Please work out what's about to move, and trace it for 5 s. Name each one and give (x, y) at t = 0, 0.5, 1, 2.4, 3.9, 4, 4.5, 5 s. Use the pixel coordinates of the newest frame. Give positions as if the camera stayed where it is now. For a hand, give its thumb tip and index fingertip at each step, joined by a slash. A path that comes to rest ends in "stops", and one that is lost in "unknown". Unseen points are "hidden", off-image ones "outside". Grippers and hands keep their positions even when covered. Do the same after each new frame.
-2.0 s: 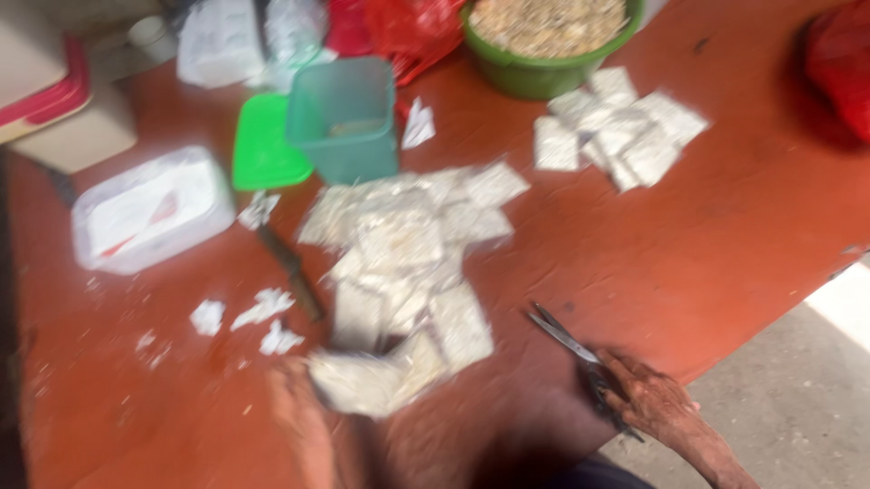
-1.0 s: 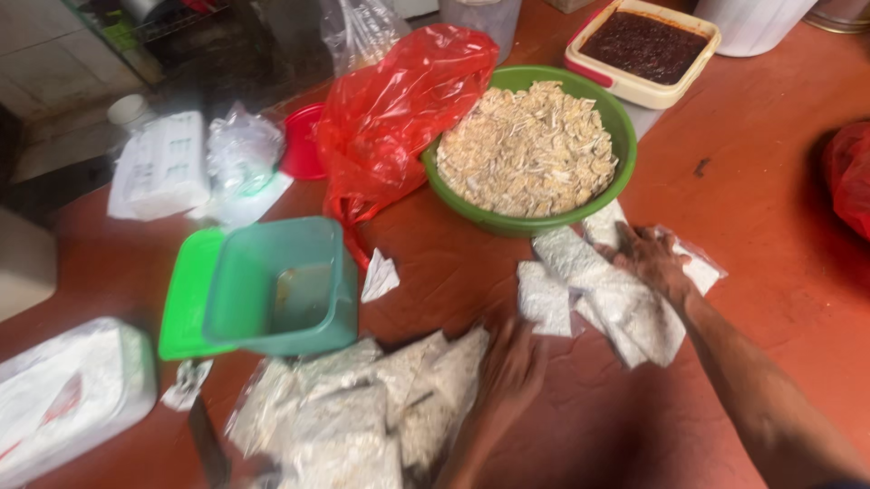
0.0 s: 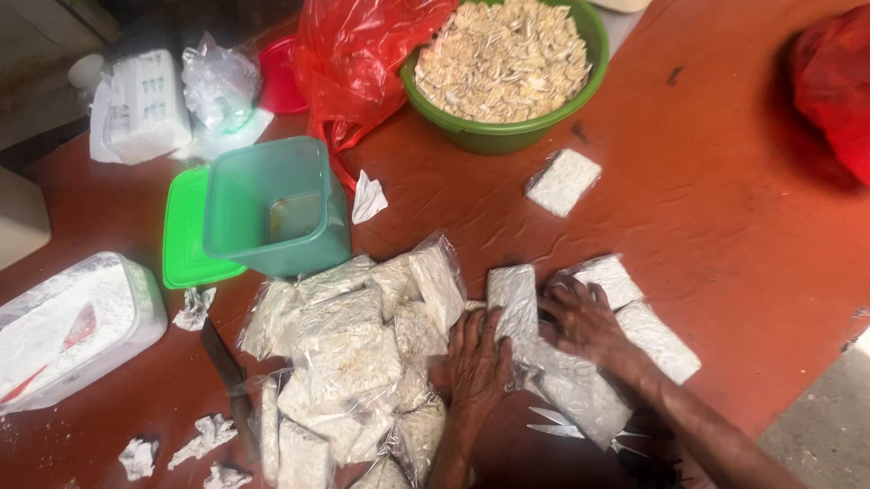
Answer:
black-handled scissors: (612, 437) (612, 437) (612, 437) outside outside outside outside outside
plastic-wrapped tempeh block: (587, 402) (629, 418) stops
plastic-wrapped tempeh block: (476, 315) (480, 303) (501, 350) (525, 427) stops
plastic-wrapped tempeh block: (513, 302) (518, 292) (535, 341) stops
plastic-wrapped tempeh block: (563, 182) (561, 157) (587, 157) (601, 404) stops
plastic-wrapped tempeh block: (555, 360) (576, 376) stops
left hand: (507, 337)/(495, 305) (517, 330)/(500, 297) (539, 379)/(523, 349) outside outside outside outside outside
right hand: (540, 330)/(538, 296) (533, 188)/(529, 150) (584, 186)/(547, 161) outside/(678, 474) outside outside outside outside

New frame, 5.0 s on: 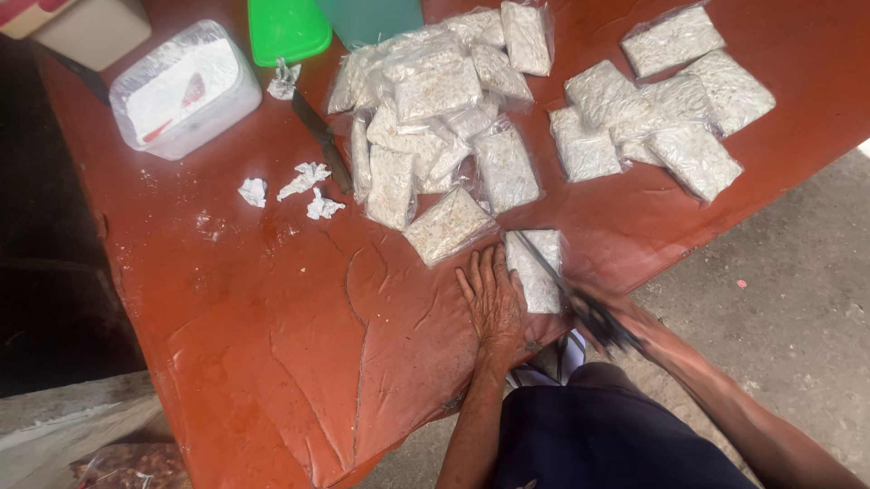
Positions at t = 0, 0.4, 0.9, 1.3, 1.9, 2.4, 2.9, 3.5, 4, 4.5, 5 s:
black-handled scissors: (571, 295) (604, 313) (581, 290) (578, 281) (645, 242) (707, 265) (735, 269) (688, 300) (669, 306) (570, 255) (620, 282)
plastic-wrapped tempeh block: (536, 272) (551, 274) (551, 272) (555, 277) (523, 280) (454, 213) (391, 150) stops
plastic-wrapped tempeh block: (696, 160) (696, 160) (696, 160) (696, 160) (696, 160) (696, 160) (649, 202) (553, 261) (552, 259) (547, 258) (555, 263)
left hand: (514, 275)/(497, 247) (539, 292)/(505, 257) (538, 276)/(506, 255) (538, 272)/(514, 256) (469, 262)/(479, 262) (535, 153)/(538, 155) (653, 198)/(628, 200) (536, 288)/(511, 270) (543, 274)/(513, 262) (543, 276)/(513, 261) (533, 262)/(502, 242)
right hand: (590, 318)/(565, 290) (669, 344)/(602, 306) (639, 305)/(572, 284) (591, 285)/(582, 305) (678, 256)/(648, 275) (717, 290)/(711, 264) (762, 280)/(733, 269) (710, 312)/(677, 285) (685, 321)/(651, 292) (622, 259)/(564, 249) (637, 281)/(604, 277)

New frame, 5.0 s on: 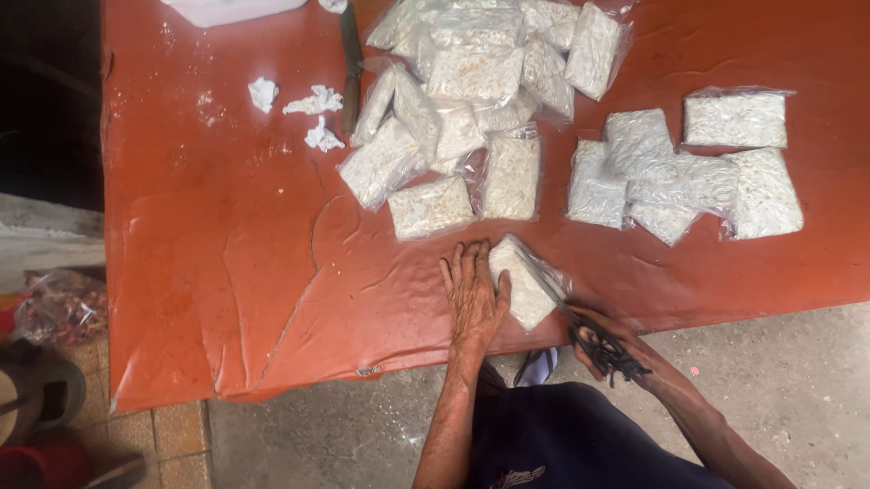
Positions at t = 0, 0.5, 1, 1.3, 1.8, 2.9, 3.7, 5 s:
black-handled scissors: (578, 323) (547, 290) (536, 297) (661, 314) (657, 314) (653, 376) (656, 373) (619, 321)
plastic-wrapped tempeh block: (526, 281) (530, 280) (529, 283) (502, 282) (403, 138) stops
plastic-wrapped tempeh block: (597, 185) (597, 185) (597, 185) (597, 185) (597, 185) (576, 275) stops
left hand: (505, 273)/(483, 242) (509, 272)/(491, 243) (489, 252)/(486, 245) (451, 251)/(457, 247) (535, 128)/(531, 98) (573, 289)/(555, 261) stops
right hand: (591, 330)/(565, 313) (574, 304)/(557, 310) (551, 312)/(539, 318) (662, 333)/(638, 338) (668, 329)/(652, 308) (664, 391)/(648, 362) (671, 393)/(648, 365) (664, 351)/(613, 314)

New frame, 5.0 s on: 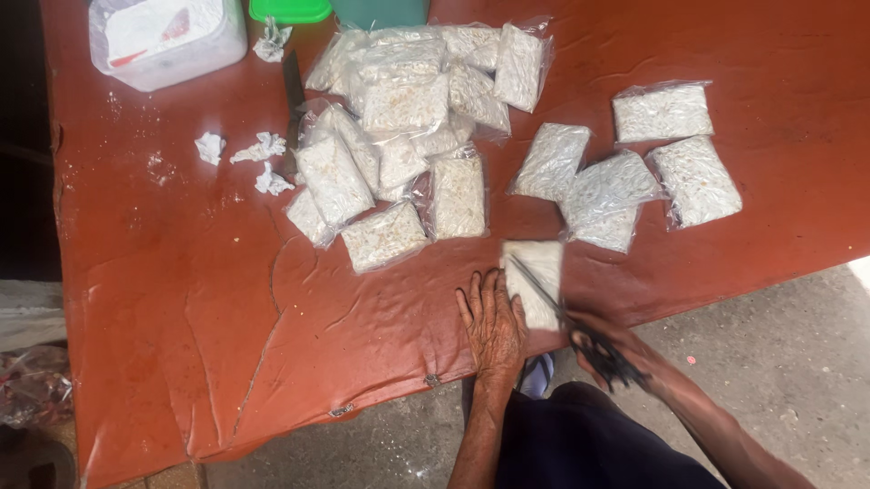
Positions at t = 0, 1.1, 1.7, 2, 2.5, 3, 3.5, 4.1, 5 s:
black-handled scissors: (567, 322) (556, 249) (603, 334) (587, 334) (561, 281) (566, 299) (612, 331) (670, 310) (634, 331)
plastic-wrapped tempeh block: (533, 283) (530, 279) (553, 277) (555, 285) (555, 281) (580, 288) (535, 275) (405, 160) (405, 160)
plastic-wrapped tempeh block: (552, 160) (552, 160) (552, 160) (552, 160) (552, 160) (552, 160) (552, 160) (552, 160) (520, 220)
left hand: (516, 297)/(500, 272) (514, 299)/(497, 271) (522, 277)/(516, 238) (535, 279)/(514, 244) (533, 269)/(516, 244) (526, 278)/(528, 276) (491, 250)/(501, 246) (499, 140)/(478, 95) (491, 246)/(490, 219)
right hand: (607, 347)/(565, 315) (578, 265)/(556, 270) (613, 354)/(595, 331) (606, 348)/(583, 334) (599, 308)/(571, 311) (607, 312)/(608, 323) (648, 337)/(633, 360) (721, 337)/(674, 319) (637, 349)/(626, 322)

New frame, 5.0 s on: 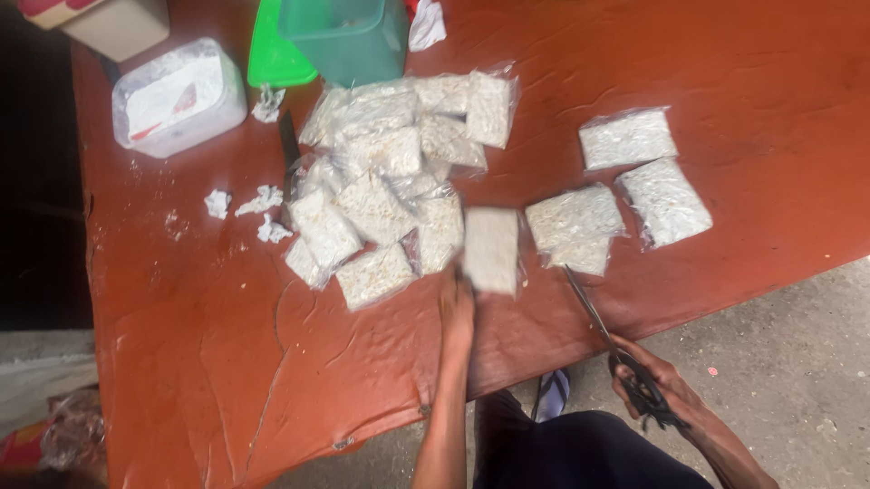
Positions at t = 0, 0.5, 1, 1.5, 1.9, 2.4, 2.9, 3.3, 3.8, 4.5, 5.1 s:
black-handled scissors: (613, 350) (599, 397) (586, 387) (564, 374) (564, 346) (580, 365) (536, 294) (615, 333) (650, 316) (616, 382) (600, 385)
plastic-wrapped tempeh block: (491, 250) (504, 305) (502, 306) (502, 307) (503, 303) (521, 305) (522, 313) (524, 323) (346, 173) stops
plastic-wrapped tempeh block: (575, 217) (575, 217) (575, 217) (575, 217) (575, 217) (575, 217) (575, 217) (575, 217) (575, 217) (511, 309) (513, 309)
left hand: (465, 277)/(463, 251) (487, 317)/(472, 297) (487, 316)/(470, 296) (488, 317)/(473, 296) (488, 316)/(469, 291) (505, 311)/(473, 285) (511, 311)/(493, 282) (474, 286)/(476, 278) (516, 201)/(513, 168) (470, 316)/(487, 284) (496, 309)/(477, 287)
right hand: (615, 369)/(607, 342) (602, 417)/(595, 382) (589, 397)/(581, 372) (565, 386)/(557, 352) (581, 361)/(555, 327) (602, 376)/(577, 355) (569, 312)/(548, 325) (629, 336)/(615, 353) (657, 328)/(640, 300) (641, 404)/(604, 367) (607, 400)/(595, 372)

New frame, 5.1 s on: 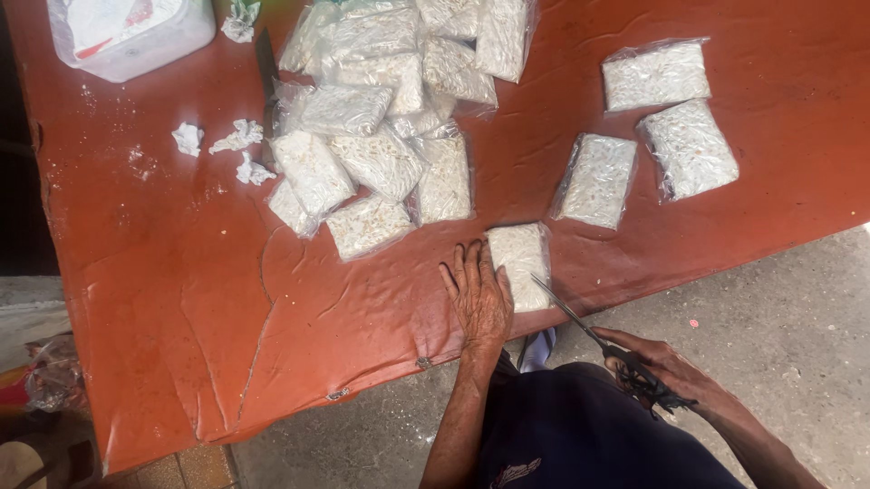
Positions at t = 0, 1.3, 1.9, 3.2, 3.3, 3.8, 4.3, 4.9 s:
black-handled scissors: (604, 346) (566, 313) (613, 281) (622, 355) (619, 345) (571, 287) (605, 333) (598, 312)
plastic-wrapped tempeh block: (519, 268) (533, 269) (537, 268) (256, 28) stops
plastic-wrapped tempeh block: (597, 181) (597, 181) (597, 181) (545, 255) (543, 253) (542, 255) (548, 256) (556, 263)
left hand: (502, 268)/(483, 244) (515, 264)/(492, 233) (490, 234)/(490, 227) (534, 271)/(515, 240) (532, 271)/(514, 240) (529, 272)/(515, 241) (526, 251)/(518, 220) (538, 249)/(526, 210)
right hand: (610, 363)/(598, 333) (581, 328)/(562, 301) (626, 295)/(612, 280) (619, 370)/(614, 331) (618, 362)/(612, 326) (579, 306)/(571, 273) (623, 345)/(601, 323) (618, 325)/(595, 300)

